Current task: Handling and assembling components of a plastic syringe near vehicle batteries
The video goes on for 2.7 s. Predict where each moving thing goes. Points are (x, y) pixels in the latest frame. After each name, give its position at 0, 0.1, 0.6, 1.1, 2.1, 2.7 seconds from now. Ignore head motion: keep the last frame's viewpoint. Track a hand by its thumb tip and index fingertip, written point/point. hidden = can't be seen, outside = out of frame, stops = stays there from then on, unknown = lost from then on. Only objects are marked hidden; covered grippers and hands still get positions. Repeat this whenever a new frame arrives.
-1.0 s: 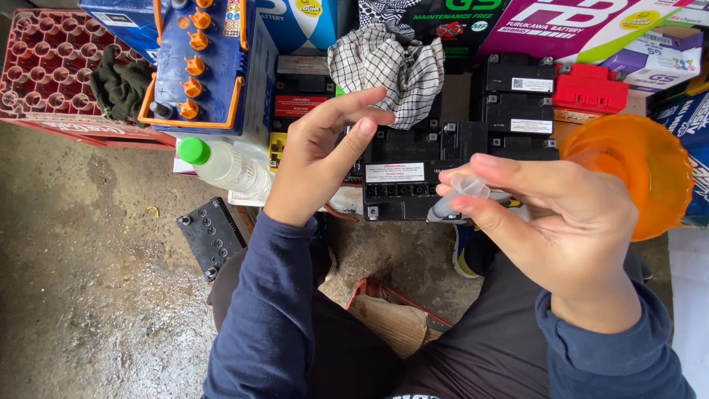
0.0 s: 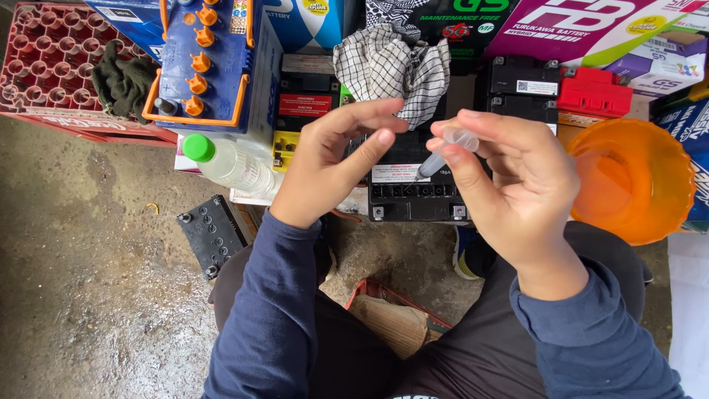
clear plastic syringe: (445, 152) (447, 154) (436, 164) (428, 165) (421, 160) (420, 160)
left hand: (390, 142)/(399, 106) (395, 154)/(407, 118) (412, 193)/(427, 157) (408, 198)/(419, 171) (406, 187)/(415, 170) (406, 189)/(416, 169)
right hand: (447, 157)/(473, 121) (447, 160)/(473, 124) (436, 174)/(464, 146) (428, 168)/(436, 143) (425, 165)/(452, 108) (428, 157)/(464, 110)

